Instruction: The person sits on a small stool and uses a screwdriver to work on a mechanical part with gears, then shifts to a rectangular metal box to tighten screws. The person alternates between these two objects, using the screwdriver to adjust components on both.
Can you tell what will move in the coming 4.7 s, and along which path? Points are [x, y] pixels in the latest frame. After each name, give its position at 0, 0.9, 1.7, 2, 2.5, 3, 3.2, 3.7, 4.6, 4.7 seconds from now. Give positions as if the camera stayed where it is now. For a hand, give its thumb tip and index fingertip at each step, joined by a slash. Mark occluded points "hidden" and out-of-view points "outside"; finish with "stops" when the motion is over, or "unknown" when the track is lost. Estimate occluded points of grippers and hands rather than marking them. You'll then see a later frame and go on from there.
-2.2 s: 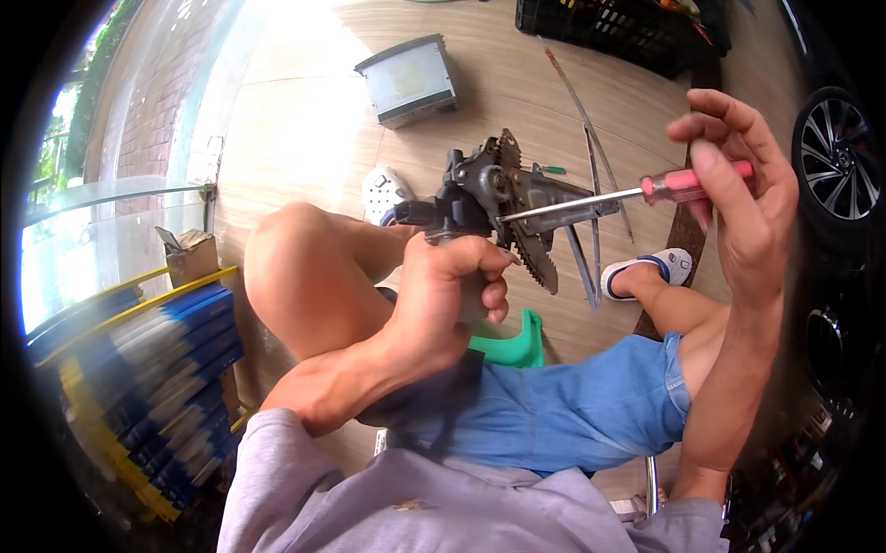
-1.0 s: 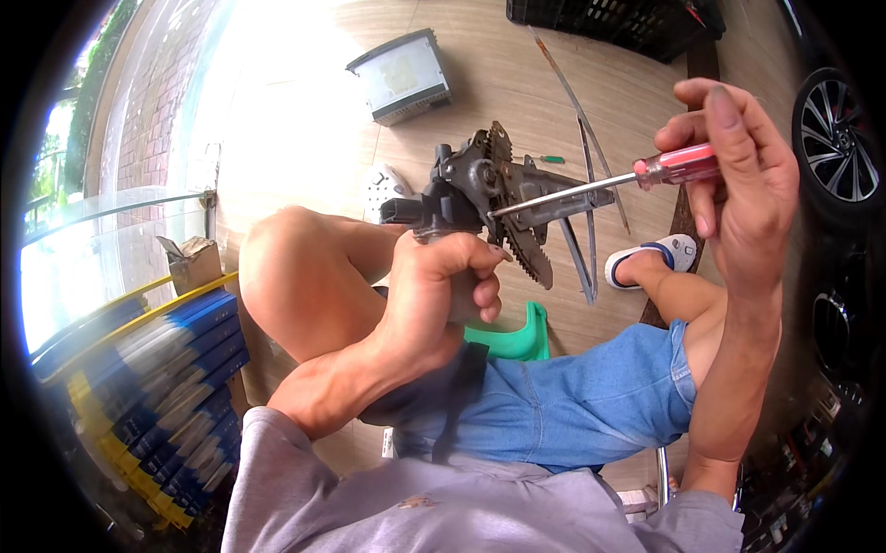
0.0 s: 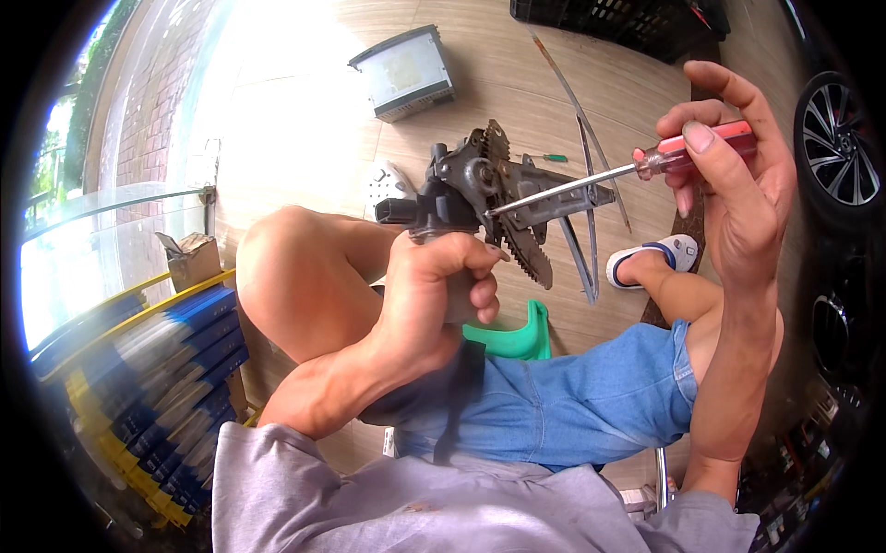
red-handled screwdriver: [638, 166] [636, 124] [632, 123] [630, 124] [630, 126] [628, 138] stops
left hand: [482, 246]/[483, 256] [488, 257]/[483, 264] [477, 266]/[474, 264] [477, 264]/[476, 263] [480, 265]/[477, 264] [483, 264]/[479, 268] [487, 268]/[480, 272] [480, 262]/[478, 269] stops
right hand: [703, 131]/[685, 70] [702, 104]/[688, 65] [704, 103]/[687, 64] [702, 104]/[685, 63] [702, 107]/[685, 68] [671, 94]/[662, 108] [666, 107]/[660, 99] [685, 91]/[659, 115] [679, 106]/[665, 106] [701, 98]/[671, 83]

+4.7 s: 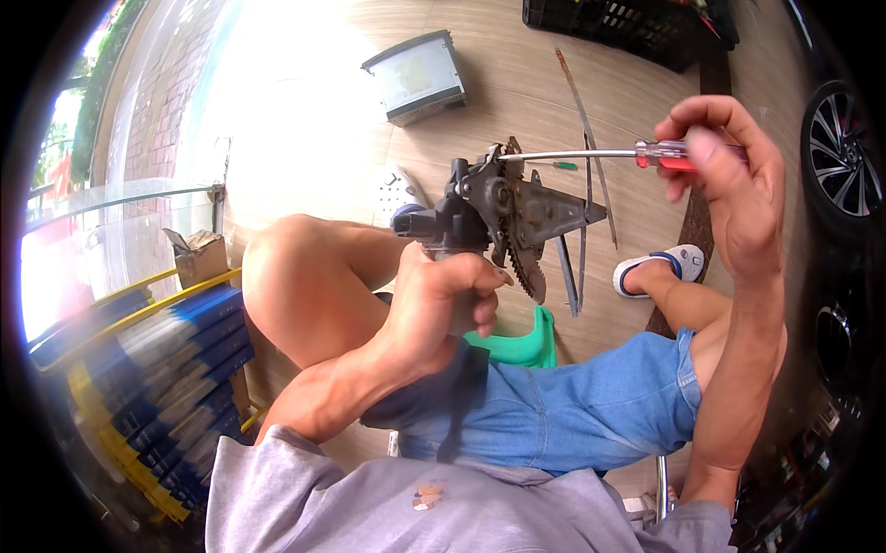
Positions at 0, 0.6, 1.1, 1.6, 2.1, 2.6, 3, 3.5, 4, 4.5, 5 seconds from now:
red-handled screwdriver: [640, 153] [636, 140] [636, 144] [637, 144] [624, 140] [635, 135] stops
right hand: [710, 112]/[681, 96] [714, 96]/[694, 70] [702, 104]/[680, 90] [716, 93]/[695, 82] [683, 98]/[668, 85] [707, 89]/[686, 77] [701, 96]/[685, 76] [695, 96]/[685, 67] [700, 104]/[690, 63] [699, 86]/[682, 72] [689, 102]/[683, 63]

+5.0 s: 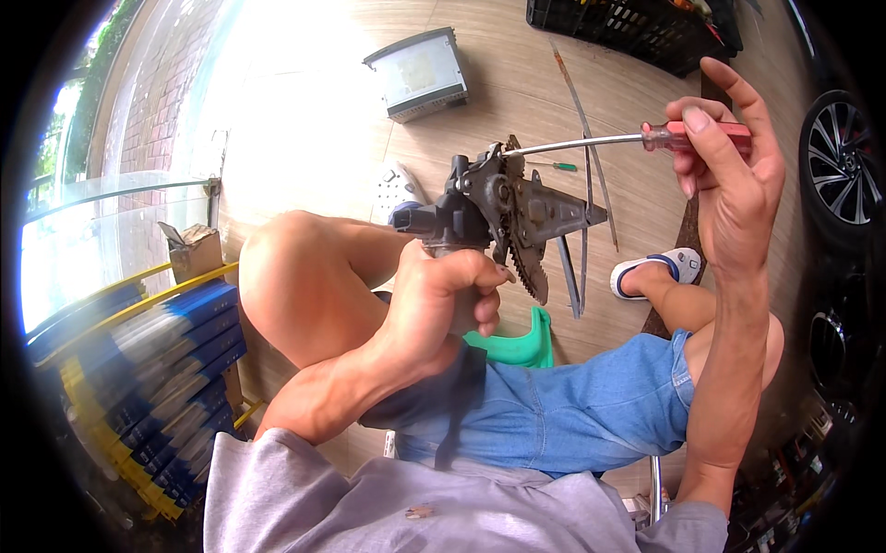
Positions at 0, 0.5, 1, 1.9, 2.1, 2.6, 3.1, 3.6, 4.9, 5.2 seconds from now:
geared window regulator with motor: [498, 202] [505, 208] [541, 215] [535, 208] [530, 207] [530, 206] [527, 207] [532, 205] [545, 213] [552, 210]
red-handled screwdriver: [645, 137] [699, 198] [599, 169] hidden hidden hidden hidden hidden hidden hidden
left hand: [496, 267]/[484, 277] [504, 270]/[495, 281] [541, 276]/[543, 279] [535, 258]/[523, 248] [529, 256]/[517, 247] [519, 244]/[509, 241] [517, 243]/[511, 245] [523, 248]/[517, 249] [531, 261]/[521, 258] [537, 264]/[526, 258]
right hand: [701, 109]/[694, 70] [749, 90]/[728, 80] [555, 155]/[558, 134] [549, 160]/[552, 128] [549, 157]/[552, 128] [555, 156]/[556, 119] [551, 152]/[547, 126] [558, 159]/[554, 128] [557, 167]/[547, 138] [564, 162]/[553, 143]

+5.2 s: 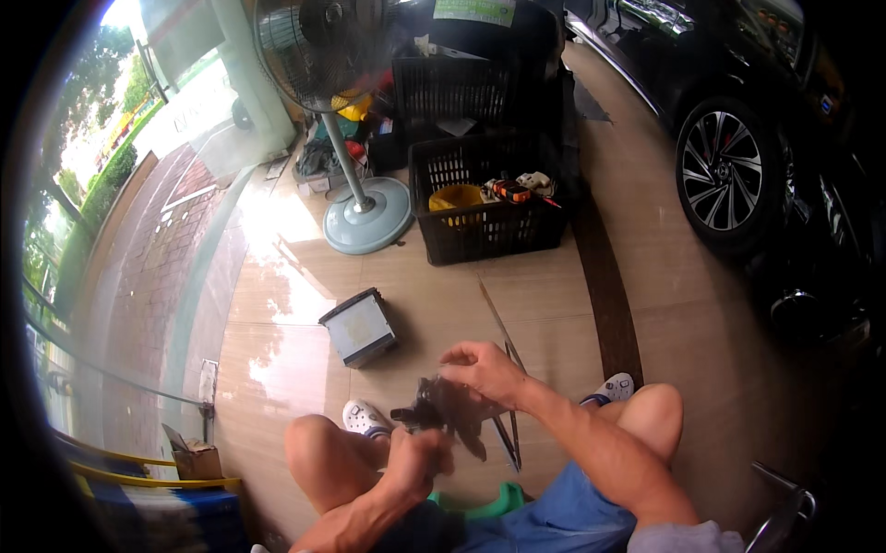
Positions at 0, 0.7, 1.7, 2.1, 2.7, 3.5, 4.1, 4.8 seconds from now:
geared window regulator with motor: [446, 404] [443, 405] [439, 405] [421, 389] [382, 398] [381, 405] [399, 402] [395, 400]
red-handled screwdriver: hidden hidden [489, 417] [538, 378] [521, 454] [527, 345] [457, 428] [501, 325]
left hand: [447, 438]/[440, 436] [444, 441]/[440, 440] [447, 441]/[440, 444] [426, 421]/[425, 424] [376, 438]/[377, 433] [396, 433]/[395, 436] [416, 428]/[419, 426] [412, 430]/[413, 430]
right hand: [446, 373]/[442, 363] [443, 379]/[437, 364] [444, 377]/[441, 371] [512, 333]/[510, 334] [514, 427]/[514, 428] [483, 272]/[482, 273] [391, 381]/[393, 365] [526, 243]/[507, 235]

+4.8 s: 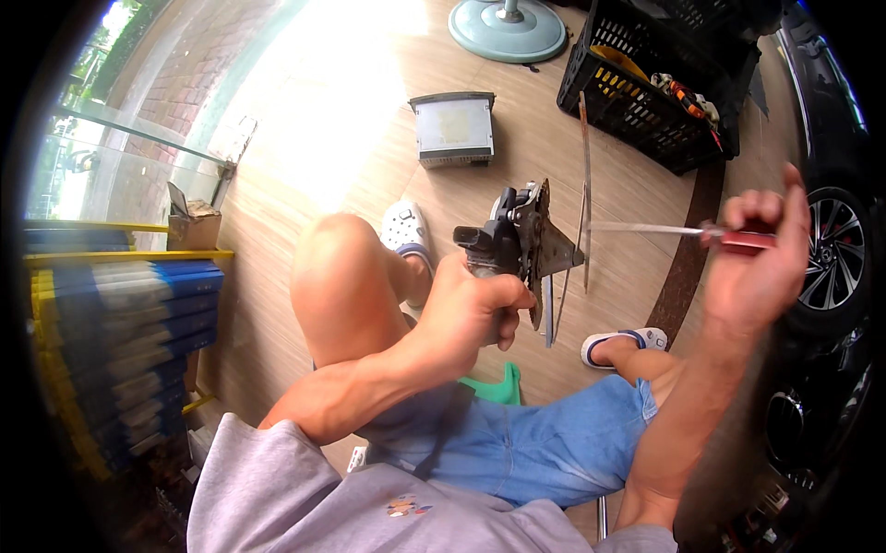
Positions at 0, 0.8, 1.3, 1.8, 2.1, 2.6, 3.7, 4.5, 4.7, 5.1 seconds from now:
red-handled screwdriver: [700, 232] [666, 228] [664, 228] [648, 228] [642, 234] [655, 229] [656, 232] [657, 226] [661, 226] [687, 278]
small metal screw: hidden [521, 204] [516, 205] [503, 204] [504, 204] [516, 208] [520, 207] [521, 205] [521, 205] hidden
right hand: [785, 188]/[768, 161] [766, 208]/[745, 190] [760, 204]/[739, 187] [718, 199]/[687, 195] [708, 210]/[677, 210] [722, 206]/[699, 188] [714, 218]/[705, 196] [707, 222]/[705, 186] [711, 222]/[708, 189] [744, 210]/[735, 190]

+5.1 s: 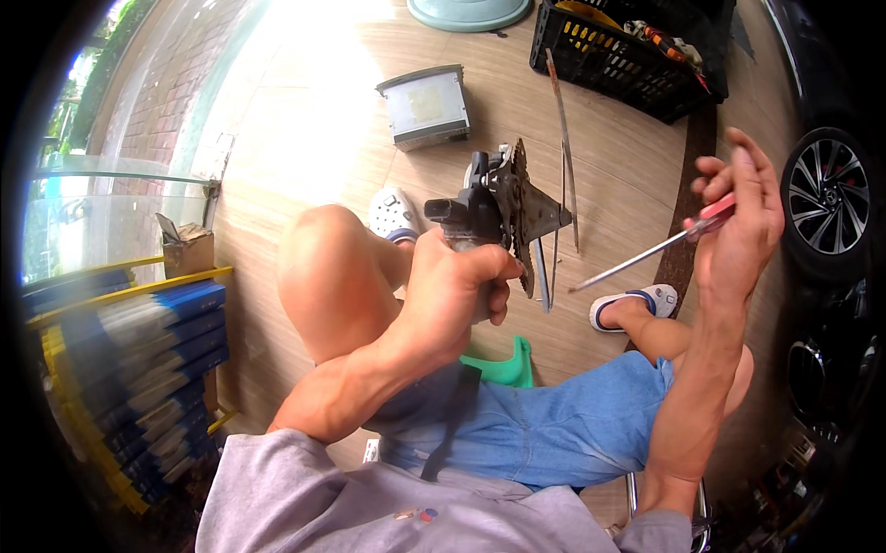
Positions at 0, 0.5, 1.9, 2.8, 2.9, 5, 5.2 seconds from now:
geared window regulator with motor: [504, 203] [515, 217] [484, 199] [471, 226] [473, 225] [458, 208] [455, 208]
red-handled screwdriver: [687, 232] [575, 203] [559, 314] [666, 226] [646, 238] [590, 206] [586, 205]
left hand: [512, 258]/[513, 261] [529, 265]/[530, 265] [470, 249]/[467, 257] [460, 264]/[457, 273] [460, 260]/[458, 269] [450, 258]/[441, 267] [448, 257]/[454, 258]
right hand: [741, 152]/[728, 130] [524, 175]/[529, 161] [565, 282]/[566, 284] [750, 156]/[705, 152] [739, 167]/[692, 164] [688, 143]/[639, 152] [680, 137]/[634, 141]

